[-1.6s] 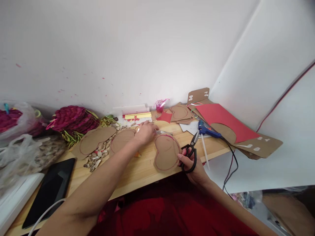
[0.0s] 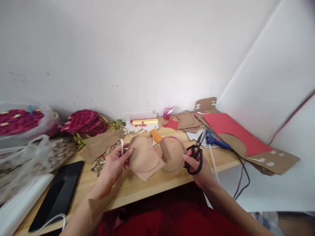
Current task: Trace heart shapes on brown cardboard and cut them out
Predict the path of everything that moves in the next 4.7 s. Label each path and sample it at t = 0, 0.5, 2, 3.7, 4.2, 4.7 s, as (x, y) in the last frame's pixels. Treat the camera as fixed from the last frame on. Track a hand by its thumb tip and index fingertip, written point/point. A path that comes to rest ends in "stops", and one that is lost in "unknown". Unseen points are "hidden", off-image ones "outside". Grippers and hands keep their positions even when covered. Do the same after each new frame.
black scissors: (196, 152) (183, 160) (200, 117) hidden (229, 115) hidden
cardboard piece with traced heart: (173, 153) (162, 165) (190, 117) hidden (213, 110) (205, 111)
cardboard piece with traced heart: (144, 157) (148, 162) (187, 122) hidden (212, 114) hidden
curved cardboard offcut strip: (101, 200) (128, 193) (138, 174) (140, 172) (140, 171) (138, 169)
stack of traced cardboard hearts: (187, 121) (187, 121) (187, 121) hidden (210, 114) (204, 114)
left hand: (137, 150)/(133, 146) (149, 158)/(147, 156) (160, 146)/(159, 146) (160, 147)/(161, 147) (158, 142)/(160, 146) (147, 135)/(160, 143)
right hand: (184, 155)/(190, 156) (172, 166)/(178, 165) (195, 115)/(197, 118) unknown

